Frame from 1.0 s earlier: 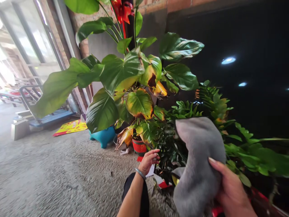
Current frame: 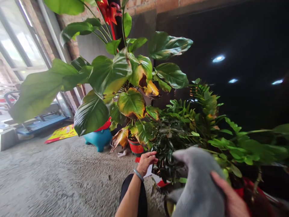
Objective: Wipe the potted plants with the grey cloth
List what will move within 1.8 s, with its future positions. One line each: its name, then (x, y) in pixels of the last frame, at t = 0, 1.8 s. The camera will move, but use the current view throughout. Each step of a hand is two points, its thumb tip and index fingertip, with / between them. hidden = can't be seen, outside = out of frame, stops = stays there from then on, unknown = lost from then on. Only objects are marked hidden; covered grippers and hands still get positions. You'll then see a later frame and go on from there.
grey cloth: (200, 184) (208, 177)
right hand: (210, 165)/(205, 168) (206, 177)/(200, 174)

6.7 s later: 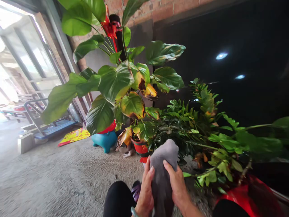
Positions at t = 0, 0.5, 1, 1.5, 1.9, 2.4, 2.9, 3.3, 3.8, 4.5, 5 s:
grey cloth: (163, 175) (166, 168) (156, 153) (168, 163) (167, 173) (171, 169) (166, 151) (170, 148) (177, 160) (169, 142) (168, 146)
left hand: (153, 167)/(151, 159) (167, 176)/(164, 172) (161, 146)/(155, 142) (171, 156)/(171, 150) (173, 163)/(172, 159) (178, 163)/(177, 157) (170, 147)/(168, 146) (170, 139)/(169, 140) (176, 157)/(175, 158) (169, 139)/(167, 139) (164, 143)/(163, 140)
right hand: (162, 160)/(162, 162) (170, 173)/(167, 166) (189, 151)/(191, 153) (185, 157)/(186, 162) (186, 159)/(185, 162) (188, 159)/(186, 160) (187, 158)/(186, 160) (187, 158)/(186, 161) (188, 160)/(188, 163) (186, 158)/(184, 161) (187, 158)/(185, 160)

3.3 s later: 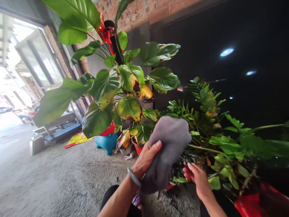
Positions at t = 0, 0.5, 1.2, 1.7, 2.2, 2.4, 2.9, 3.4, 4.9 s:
grey cloth: (164, 152) (171, 166) (164, 146) (162, 150) (164, 161) (160, 152) (139, 141) (141, 149) (155, 179)
left hand: (164, 143)/(165, 143) (168, 162)/(170, 163) (162, 143)/(162, 143) (158, 147)/(158, 144) (162, 160)/(163, 158) (162, 149)/(161, 149) (137, 135)/(139, 134) (139, 139)/(140, 138) (154, 164)/(154, 164)

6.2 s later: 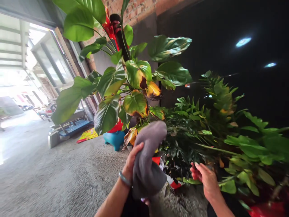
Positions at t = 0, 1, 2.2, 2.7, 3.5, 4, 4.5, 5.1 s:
grey cloth: (148, 160) (165, 179) (174, 182) (184, 190) (174, 142) (165, 149) (163, 161) (148, 155)
left hand: (145, 145)/(148, 145) (164, 164)/(164, 165) (176, 169)/(177, 168) (188, 186)/(189, 183) (172, 132)/(173, 132) (162, 136)/(165, 138) (160, 152)/(161, 150) (142, 139)/(146, 140)
right hand: (192, 162)/(192, 165) (197, 162)/(197, 166) (199, 163)/(201, 167) (201, 166)/(202, 169) (197, 164)/(197, 166) (197, 163)/(197, 167) (197, 165)/(197, 166) (192, 165)/(190, 167)

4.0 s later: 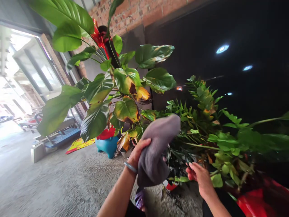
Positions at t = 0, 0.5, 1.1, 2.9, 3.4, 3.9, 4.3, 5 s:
grey cloth: (156, 151) (154, 163) (141, 159) (151, 154) (164, 156) (178, 152) (171, 172) (163, 161)
left hand: (152, 139)/(155, 140) (151, 154)/(153, 153) (135, 144)/(138, 144) (146, 145)/(146, 147) (159, 148)/(159, 148) (173, 151)/(177, 147) (172, 174)/(173, 173) (158, 157)/(160, 154)
right hand: (186, 162)/(188, 166) (186, 163)/(187, 165) (182, 165)/(181, 167) (183, 162)/(184, 166) (186, 162)/(187, 166) (187, 164)/(188, 169) (188, 166)/(192, 173) (186, 166)/(187, 169)

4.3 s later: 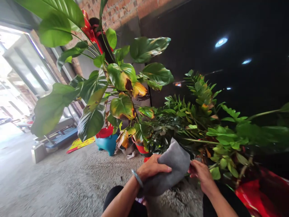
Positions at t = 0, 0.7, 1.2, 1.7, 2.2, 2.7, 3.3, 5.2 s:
grey cloth: (170, 168) (161, 157) (154, 173) (155, 184) (151, 175) (146, 146) (145, 144) (157, 184)
left hand: (170, 169)/(172, 169) (156, 153)/(158, 150) (153, 156)/(154, 155) (152, 163)/(152, 164) (147, 155)/(150, 157) (142, 140)/(144, 141) (140, 135)/(143, 136) (157, 175)/(155, 178)
right hand: (186, 160)/(190, 167) (184, 161)/(186, 164) (180, 161)/(183, 164) (182, 162)/(184, 163) (182, 162)/(184, 163) (181, 162)/(184, 163) (182, 161)/(185, 163) (184, 157)/(184, 158)

